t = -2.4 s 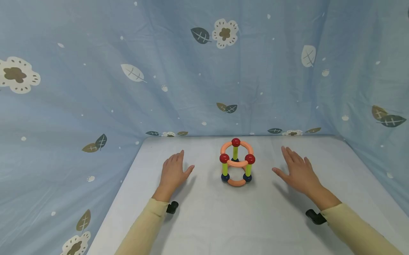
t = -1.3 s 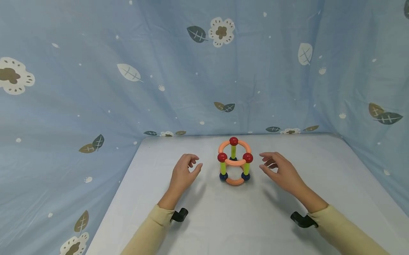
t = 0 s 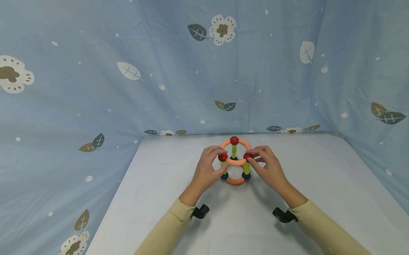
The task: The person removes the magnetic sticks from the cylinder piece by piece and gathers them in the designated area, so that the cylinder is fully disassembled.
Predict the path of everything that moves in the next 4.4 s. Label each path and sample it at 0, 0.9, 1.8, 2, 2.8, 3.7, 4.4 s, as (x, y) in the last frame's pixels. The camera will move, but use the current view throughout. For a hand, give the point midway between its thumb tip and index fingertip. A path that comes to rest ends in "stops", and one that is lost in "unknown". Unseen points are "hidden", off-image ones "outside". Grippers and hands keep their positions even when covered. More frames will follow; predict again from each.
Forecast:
left hand: (227, 160) (236, 166) (238, 166) (238, 166) (237, 167) (233, 163) (223, 157)

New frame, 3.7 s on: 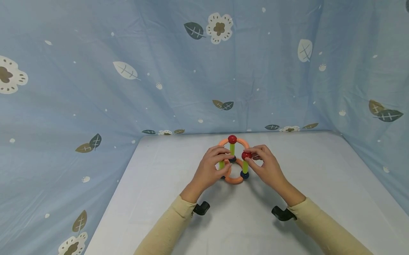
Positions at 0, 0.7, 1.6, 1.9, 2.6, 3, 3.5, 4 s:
curved orange magnetic stick: (228, 166) (228, 166) (228, 166) (228, 166) (228, 167) (233, 168) (240, 169) (245, 169)
curved orange magnetic stick: (222, 143) (222, 143) (222, 143) (222, 143) (222, 143) (220, 147) (219, 153) (221, 159)
red magnetic ball: (221, 156) (221, 156) (221, 156) (221, 156) (221, 156) (223, 159) (228, 163) (234, 166)
left hand: (231, 162) (221, 157) (215, 171) (218, 174) (220, 175) (222, 179) (227, 183) (231, 184)
right hand: (244, 157) (252, 157) (251, 173) (249, 176) (247, 176) (248, 172) (247, 167) (246, 164)

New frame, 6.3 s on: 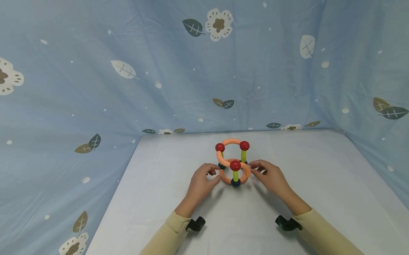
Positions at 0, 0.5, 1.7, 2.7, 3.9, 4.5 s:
curved orange magnetic stick: (247, 169) (247, 169) (246, 168) (248, 170) (285, 169) (289, 170)
left hand: (219, 174) (219, 167) (238, 167) stops
right hand: (250, 169) (249, 167) (240, 168) (245, 169) (282, 169) (288, 171)

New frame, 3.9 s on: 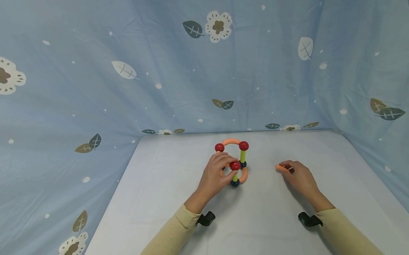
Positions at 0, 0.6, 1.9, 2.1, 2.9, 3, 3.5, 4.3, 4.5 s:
left hand: (237, 167) (237, 167) (236, 167) (235, 166) (224, 161) (223, 161) (224, 163) (227, 165) (227, 166)
right hand: (281, 169) (286, 171) (284, 167) (283, 168) (267, 172) (264, 172) (250, 170) (231, 169) (231, 169)

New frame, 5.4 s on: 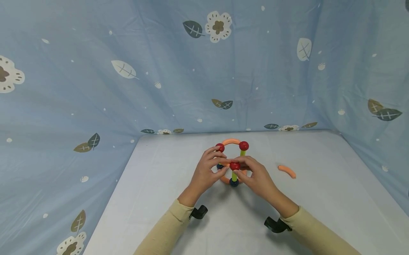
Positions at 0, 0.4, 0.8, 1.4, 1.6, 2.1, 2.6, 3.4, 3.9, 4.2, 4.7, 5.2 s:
left hand: (228, 166) (228, 166) (227, 166) (228, 166) (227, 165) (224, 166) (223, 168) (229, 172) (233, 177) stops

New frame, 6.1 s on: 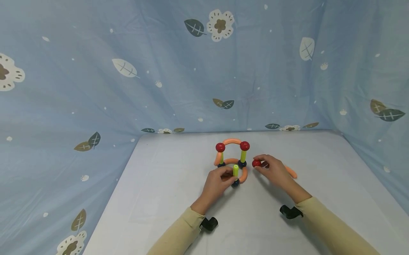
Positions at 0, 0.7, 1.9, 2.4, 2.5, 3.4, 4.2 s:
red magnetic ball: (256, 164) (262, 153) stops
right hand: (255, 165) (261, 154) (262, 151) (265, 152) (265, 153) (257, 167) (241, 183)

